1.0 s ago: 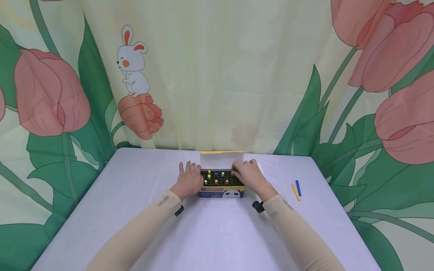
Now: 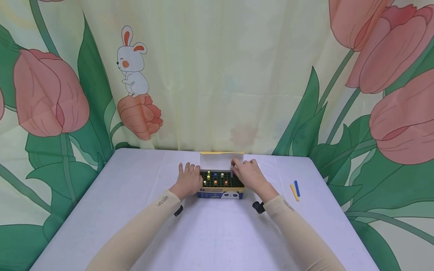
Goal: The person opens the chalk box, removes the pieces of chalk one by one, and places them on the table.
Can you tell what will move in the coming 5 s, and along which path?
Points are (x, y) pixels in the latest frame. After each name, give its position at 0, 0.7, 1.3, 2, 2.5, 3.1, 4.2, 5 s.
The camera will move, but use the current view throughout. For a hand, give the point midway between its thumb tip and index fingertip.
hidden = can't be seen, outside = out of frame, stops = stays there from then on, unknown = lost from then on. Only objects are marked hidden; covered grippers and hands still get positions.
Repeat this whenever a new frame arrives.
pinkish purple chalk stick: (233, 166) (239, 161) (246, 159) (258, 161) (269, 164) (279, 171) hidden hidden
right hand: (234, 169) (238, 159) (243, 154) (255, 157) (267, 161) (278, 170) (289, 182) (294, 185)

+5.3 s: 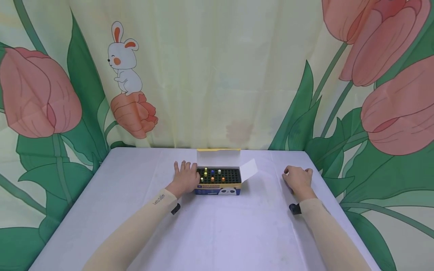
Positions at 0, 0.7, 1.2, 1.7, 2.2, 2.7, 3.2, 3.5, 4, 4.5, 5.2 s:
orange chalk stick: (223, 179) (223, 179) (223, 179) (223, 179) (223, 179) (223, 179) (223, 177) (223, 176) (223, 175) (222, 172) (235, 164)
right hand: (288, 175) (258, 150) (237, 150) (227, 176) (225, 180) (225, 180) (225, 177) (225, 176) (224, 173) (224, 166) (234, 154)

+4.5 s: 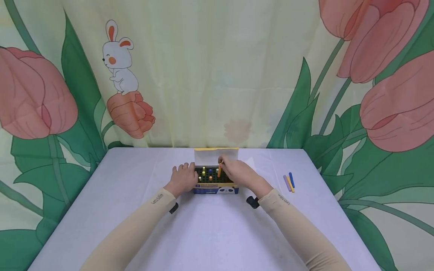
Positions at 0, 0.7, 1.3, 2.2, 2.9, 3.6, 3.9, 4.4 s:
orange chalk stick: (220, 171) (233, 163) (243, 153) (275, 161) (282, 177) (285, 185) stops
right hand: (221, 165) (231, 153) (250, 147) (273, 151) (280, 168) (284, 177) stops

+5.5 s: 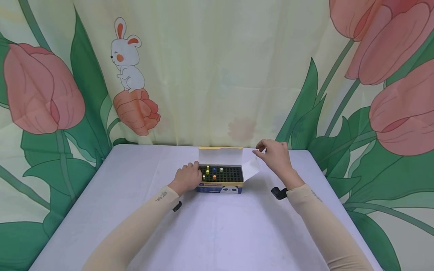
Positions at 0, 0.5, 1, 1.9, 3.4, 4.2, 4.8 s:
right hand: (258, 151) (237, 153) (224, 166) (223, 171) (222, 164) (222, 160) (225, 156)

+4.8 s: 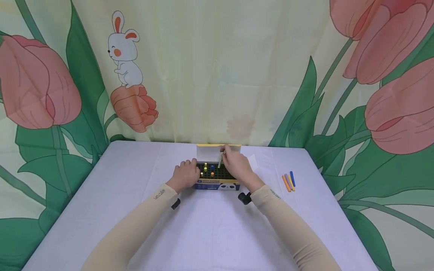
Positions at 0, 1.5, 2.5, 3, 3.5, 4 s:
pale green chalk stick: (220, 160) (231, 160) (243, 155) (255, 157) (259, 157) (264, 160)
right hand: (224, 154) (230, 150) (243, 146) (254, 147) (259, 148) (264, 150)

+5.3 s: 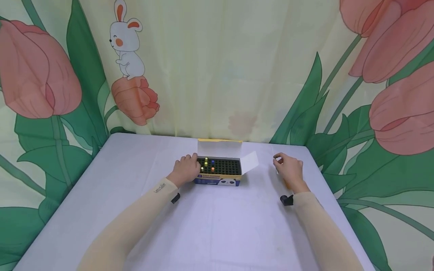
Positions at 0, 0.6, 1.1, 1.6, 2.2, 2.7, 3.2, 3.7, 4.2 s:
pale green chalk stick: (277, 167) (279, 175) (282, 179) (283, 180) (283, 179) (282, 181) (282, 181) hidden hidden
right hand: (278, 160) (280, 168) (283, 171) (283, 173) (283, 172) (281, 168) (272, 157) (260, 146) (245, 146)

